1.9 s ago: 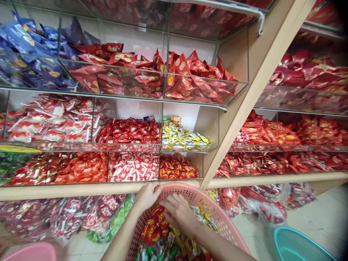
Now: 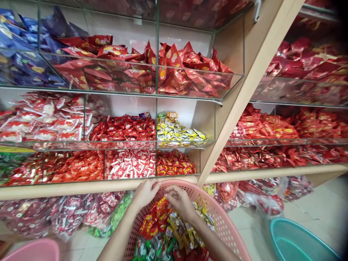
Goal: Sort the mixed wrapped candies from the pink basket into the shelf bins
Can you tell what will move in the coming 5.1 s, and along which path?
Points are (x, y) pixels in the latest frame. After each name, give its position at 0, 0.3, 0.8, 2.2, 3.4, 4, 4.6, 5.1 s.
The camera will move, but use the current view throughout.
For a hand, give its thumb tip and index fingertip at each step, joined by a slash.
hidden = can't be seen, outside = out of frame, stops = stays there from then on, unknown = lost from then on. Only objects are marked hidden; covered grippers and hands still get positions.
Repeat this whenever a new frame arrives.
pink perforated plastic basket: (182, 231) (183, 230) (183, 230) (181, 223) (182, 229) stops
red and yellow wrapped candy: (163, 201) (157, 213) (153, 221) hidden hidden hidden hidden hidden
red and yellow wrapped candy: hidden hidden hidden (161, 167) (161, 209) (153, 214) hidden hidden
right hand: (165, 195)/(166, 193) (157, 213)/(158, 215) (152, 230)/(152, 222) (159, 169)/(159, 168) (159, 205)/(161, 205) (152, 216)/(155, 215) (159, 200)/(162, 206) (170, 164)/(170, 168)

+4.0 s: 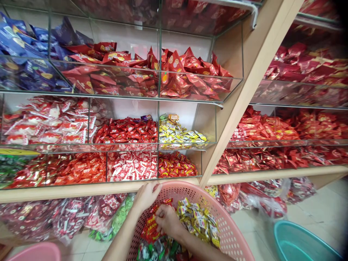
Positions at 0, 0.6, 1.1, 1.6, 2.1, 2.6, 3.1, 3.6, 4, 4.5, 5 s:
pink perforated plastic basket: (186, 232) (186, 231) (185, 231) (179, 214) (179, 212) (180, 213) (182, 214) (180, 210) (180, 207) (179, 206) (182, 210)
right hand: (154, 219)/(157, 218) (161, 203)/(164, 208) (172, 166)/(171, 169) (158, 153)/(159, 154) (157, 159)/(157, 159) (162, 164)/(160, 164) (167, 173)/(165, 167) (171, 149)/(171, 147) (174, 156)/(174, 156) (173, 158)/(173, 159) (174, 156)/(172, 158)

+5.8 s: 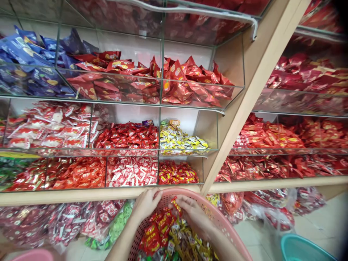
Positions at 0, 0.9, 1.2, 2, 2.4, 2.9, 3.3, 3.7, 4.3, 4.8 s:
red and yellow wrapped candy: (176, 204) (163, 217) (159, 218) hidden hidden hidden hidden hidden hidden hidden
red and yellow wrapped candy: hidden hidden hidden hidden hidden (177, 175) (167, 202) (160, 215) hidden hidden
right hand: (176, 199)/(174, 201) (164, 221)/(166, 217) (160, 222)/(161, 217) (181, 173)/(169, 169) (177, 178)/(171, 173) (175, 178)/(173, 172) (168, 206)/(164, 197) (164, 219)/(159, 213) (170, 190)/(166, 187) (182, 178)/(178, 176)

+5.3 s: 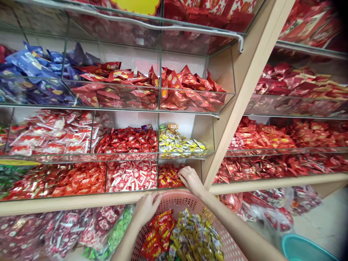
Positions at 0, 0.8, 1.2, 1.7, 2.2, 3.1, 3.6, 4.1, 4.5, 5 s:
pink perforated plastic basket: (186, 238) (187, 241) (187, 243) (187, 247) (187, 243) (187, 246) (186, 247) (187, 248) (188, 247) (188, 244)
red and yellow wrapped candy: (178, 178) (153, 223) hidden hidden hidden hidden hidden hidden hidden hidden
right hand: (179, 175)/(178, 177) (158, 219)/(157, 224) (173, 209)/(168, 208) outside/(146, 258) (145, 257)/(150, 252) outside/(152, 248) (159, 248)/(160, 238) (154, 252)/(158, 236) (152, 246)/(154, 242) (154, 244)/(160, 241)

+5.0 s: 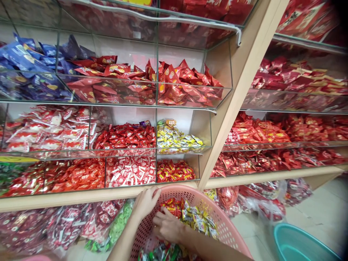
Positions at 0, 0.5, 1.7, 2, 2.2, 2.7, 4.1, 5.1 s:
red and yellow wrapped candy: hidden hidden (175, 197) (170, 205) (169, 206) (170, 205) hidden hidden
red and yellow wrapped candy: hidden hidden hidden hidden hidden hidden (172, 171) (174, 196)
right hand: (154, 235)/(159, 233) (158, 214)/(161, 214) (175, 200)/(173, 194) (172, 209)/(169, 202) (171, 208)/(169, 202) (176, 199)/(173, 198) (172, 174)/(170, 163) (173, 198)/(175, 192)

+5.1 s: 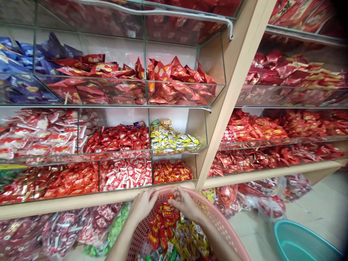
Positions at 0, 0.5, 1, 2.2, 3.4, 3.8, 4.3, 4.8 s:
red and yellow wrapped candy: hidden hidden hidden (169, 174) (175, 202) (175, 206) (173, 209) (173, 210)
right hand: (169, 200)/(171, 194) (172, 206)/(169, 198) (171, 202)/(166, 198) (170, 180)/(165, 168) (175, 201)/(175, 198) (178, 205)/(175, 204) (175, 206)/(172, 207) (177, 216)/(171, 202)

